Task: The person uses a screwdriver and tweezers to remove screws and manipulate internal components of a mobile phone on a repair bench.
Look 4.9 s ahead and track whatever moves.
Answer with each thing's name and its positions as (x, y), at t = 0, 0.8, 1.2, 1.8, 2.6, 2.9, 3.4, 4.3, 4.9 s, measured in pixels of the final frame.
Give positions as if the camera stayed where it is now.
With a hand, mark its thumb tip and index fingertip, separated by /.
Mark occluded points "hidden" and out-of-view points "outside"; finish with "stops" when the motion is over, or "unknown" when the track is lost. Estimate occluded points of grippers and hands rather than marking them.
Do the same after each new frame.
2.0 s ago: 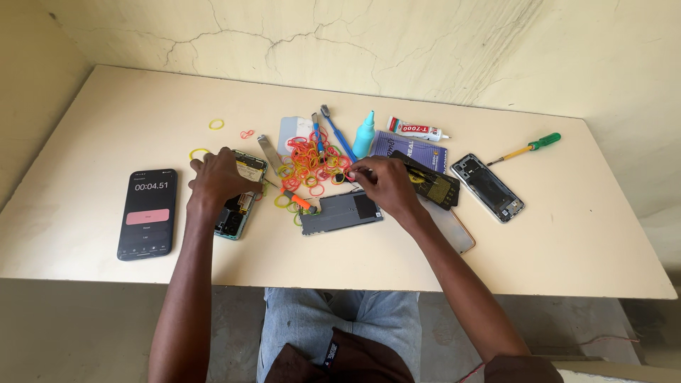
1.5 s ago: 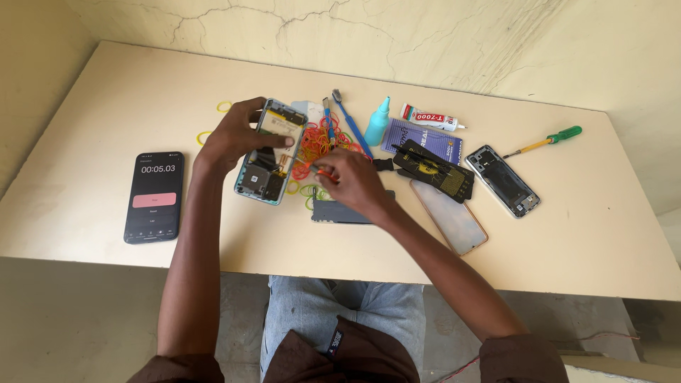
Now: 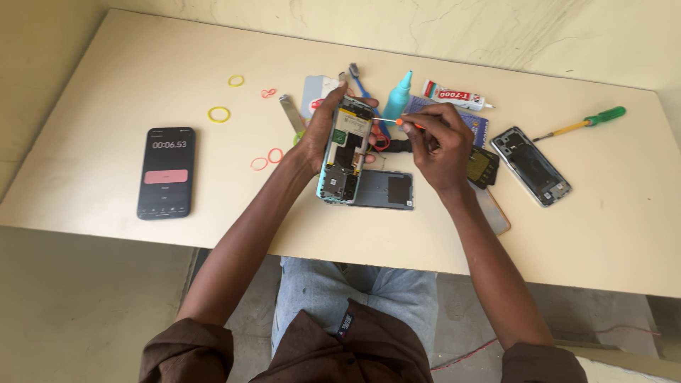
left hand: (342, 82)/(377, 104) (341, 82)/(378, 106) (342, 83)/(379, 106) (350, 86)/(379, 112) (352, 89)/(379, 115) (350, 88)/(376, 115) stops
right hand: (406, 123)/(405, 117) (406, 125)/(405, 119) (405, 125)/(405, 119) (410, 127)/(403, 119) (405, 129)/(408, 135) (407, 130)/(401, 120) (407, 128)/(401, 118) (402, 136)/(401, 114) (403, 133)/(402, 124)

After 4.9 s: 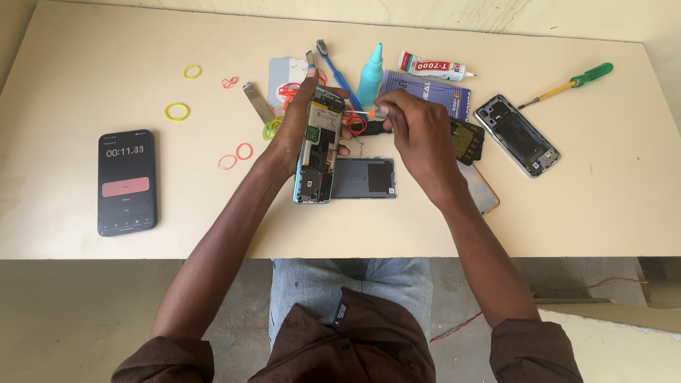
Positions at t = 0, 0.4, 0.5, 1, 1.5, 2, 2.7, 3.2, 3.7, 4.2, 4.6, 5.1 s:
opened teal smartphone: (319, 146) (320, 147) (319, 147) (312, 141) (309, 138) (318, 145) (317, 147) (320, 150) (296, 129) (304, 134) stops
small orange screwdriver: (378, 114) (375, 117) (377, 118) (393, 135) (390, 147) stops
black tweezers: hidden hidden hidden (405, 111) (419, 114) (414, 95) (399, 126) (404, 121) (400, 158) (402, 154) (407, 157) (411, 159)
left hand: (310, 72)/(349, 97) (310, 73)/(349, 96) (306, 70)/(348, 96) (288, 68)/(340, 85) (278, 64)/(331, 83) (299, 70)/(353, 86) (301, 71)/(358, 87) (304, 72)/(362, 95) (261, 61)/(314, 73) (273, 63)/(325, 79) (274, 63)/(327, 79) (278, 64)/(330, 80)
right hand: (381, 113)/(379, 104) (382, 118)/(373, 111) (391, 119)/(375, 108) (394, 141)/(396, 131) (429, 121)/(432, 105) (402, 103)/(408, 91) (382, 123)/(392, 124) (390, 119)/(403, 117) (387, 175)/(391, 168) (384, 167)/(383, 158) (378, 173)/(393, 161) (367, 167)/(379, 159)

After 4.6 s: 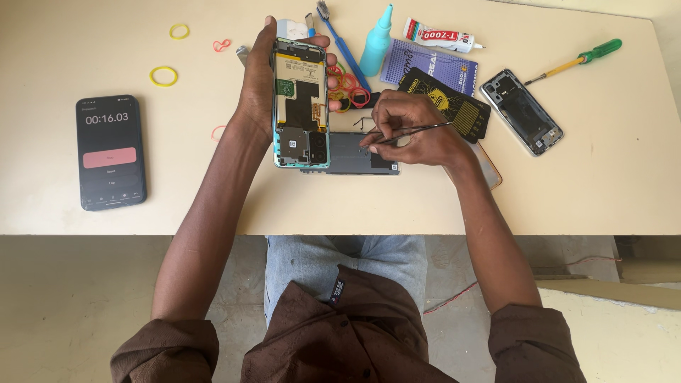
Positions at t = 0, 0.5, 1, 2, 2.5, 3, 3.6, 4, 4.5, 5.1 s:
opened teal smartphone: (301, 103) (302, 105) (299, 106) (315, 116) (317, 122) (320, 120) (321, 122) (315, 124) stops
small orange screwdriver: (395, 120) (395, 120) (395, 120) (404, 58) (419, 54) (379, 78) (383, 73) (379, 78) (373, 82) (377, 77)
black tweezers: (410, 132) (412, 135) (446, 43) hidden hidden (407, 45) stops
left hand: (265, 20)/(324, 42) (270, 22)/(327, 43) (265, 20)/(323, 41) (297, 21)/(346, 64) (340, 59)/(344, 67) (329, 89)/(355, 56) (336, 96)/(360, 59) (343, 75)/(359, 72) (316, 40)/(350, 87) (310, 42)/(344, 75)
right hand: (378, 149)/(394, 136) (366, 142)/(379, 133) (418, 87)/(435, 78) (405, 65)/(411, 53) (414, 59)/(423, 46) (386, 80)/(378, 73) (394, 76)/(382, 68) (382, 82)/(377, 73) (377, 78)/(377, 50) (379, 87)/(374, 62)

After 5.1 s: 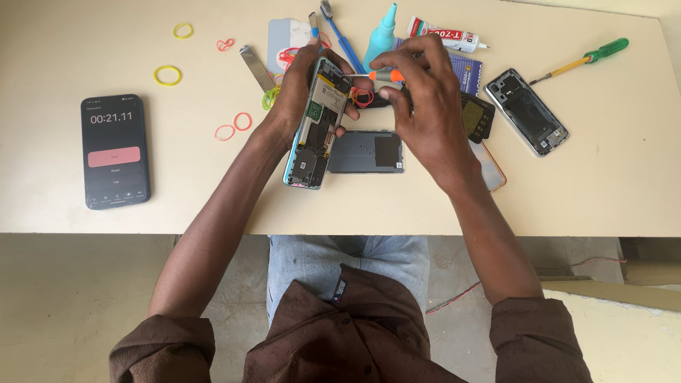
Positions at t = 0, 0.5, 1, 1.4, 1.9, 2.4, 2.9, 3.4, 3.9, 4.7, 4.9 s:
opened teal smartphone: (318, 123) (319, 124) (318, 124) (317, 124) (317, 123) (318, 123) (319, 119) (326, 124) (331, 135) stops
small orange screwdriver: (383, 76) (382, 79) (385, 78) (381, 80) (405, 76) (443, 85) (453, 85) (465, 85) (480, 85) stops
black tweezers: (416, 44) (416, 44) (416, 44) (416, 44) (416, 44) (416, 44) (435, 55) (483, 34) (417, 88) (415, 97) (416, 97)
left hand: (315, 39)/(348, 73) (323, 42)/(344, 73) (324, 43)/(347, 74) (323, 40)/(347, 77) (315, 40)/(346, 68) (321, 41)/(334, 61) (301, 26)/(343, 40) (335, 71)/(357, 54) (363, 95)/(365, 77) (349, 90)/(364, 80) (350, 87)/(363, 81)
right hand: (384, 85)/(379, 61) (390, 82)/(383, 60) (389, 80)/(382, 67) (393, 84)/(377, 70) (408, 89)/(395, 67) (444, 90)/(445, 77) (451, 75)/(452, 74) (448, 71)/(454, 41) (382, 95)/(390, 85) (382, 96)/(389, 91) (382, 96)/(389, 91)

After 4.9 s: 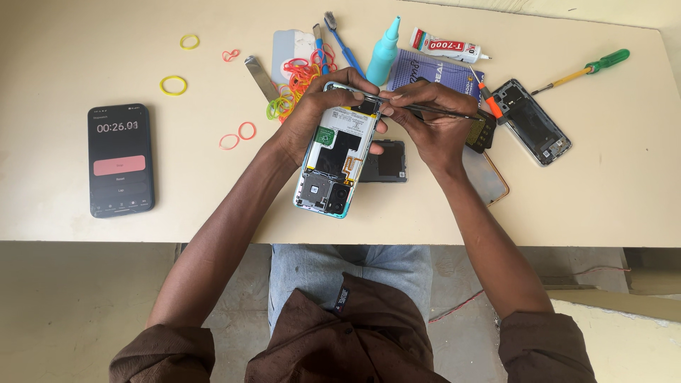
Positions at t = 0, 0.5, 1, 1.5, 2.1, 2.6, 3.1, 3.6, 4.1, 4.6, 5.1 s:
opened teal smartphone: (338, 149) (335, 153) (308, 122) (314, 129) (332, 122) (340, 116) (340, 125) (341, 127) (341, 127) (339, 129) (331, 124)
small orange screwdriver: (487, 95) (487, 95) (487, 95) (487, 95) (489, 92) (490, 91) (409, 64) (382, 75) (384, 77) (389, 82) (392, 74)
black tweezers: (431, 111) (433, 110) (413, 132) (443, 76) (407, 110) stops
left hand: (358, 98)/(371, 92) (364, 99)/(372, 95) (307, 38)/(321, 56) (322, 66)/(333, 60) (335, 86)/(360, 75) (350, 92)/(345, 48) (359, 98)/(354, 62) (362, 99)/(356, 66) (361, 101)/(356, 67) (356, 108)/(361, 72) (347, 52)/(367, 82)
right hand: (389, 107)/(396, 101) (390, 109)/(402, 105) (382, 145)/(387, 140) (417, 87)/(423, 83) (466, 79)/(461, 79) (488, 97)/(493, 91) (421, 71)/(417, 60) (408, 83)/(388, 75) (410, 81)/(391, 71) (404, 76)/(403, 64) (401, 65)/(396, 54)

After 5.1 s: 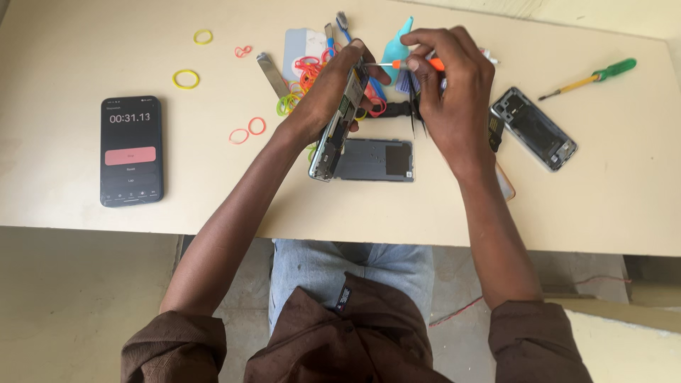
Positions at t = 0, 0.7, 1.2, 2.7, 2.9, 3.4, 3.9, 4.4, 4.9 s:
opened teal smartphone: (339, 117) (341, 115) (341, 115) (342, 116) (344, 114) (354, 108) (362, 110) (358, 115) (358, 116)
small orange screwdriver: (406, 65) (415, 65) (418, 66) (419, 73) (444, 61) (448, 73) (453, 84) hidden hidden
black tweezers: (414, 104) (414, 104) (414, 104) (414, 104) (414, 104) (417, 94) (499, 22) (451, 61) (448, 65)
left hand: (358, 44)/(376, 75) (364, 36)/(380, 65) (360, 35)/(376, 62) (354, 36)/(375, 65) (354, 34)/(377, 64) (380, 64)/(387, 47) (391, 66)/(394, 47) (392, 76)/(397, 53) (390, 79)/(395, 56)
right hand: (413, 57)/(408, 46) (424, 46)/(424, 41) (421, 53)/(422, 37) (418, 76)/(408, 55) (441, 70)/(443, 53) (406, 99)/(419, 97) (476, 31)/(492, 1) (421, 63)/(428, 56) (419, 67)/(428, 61)

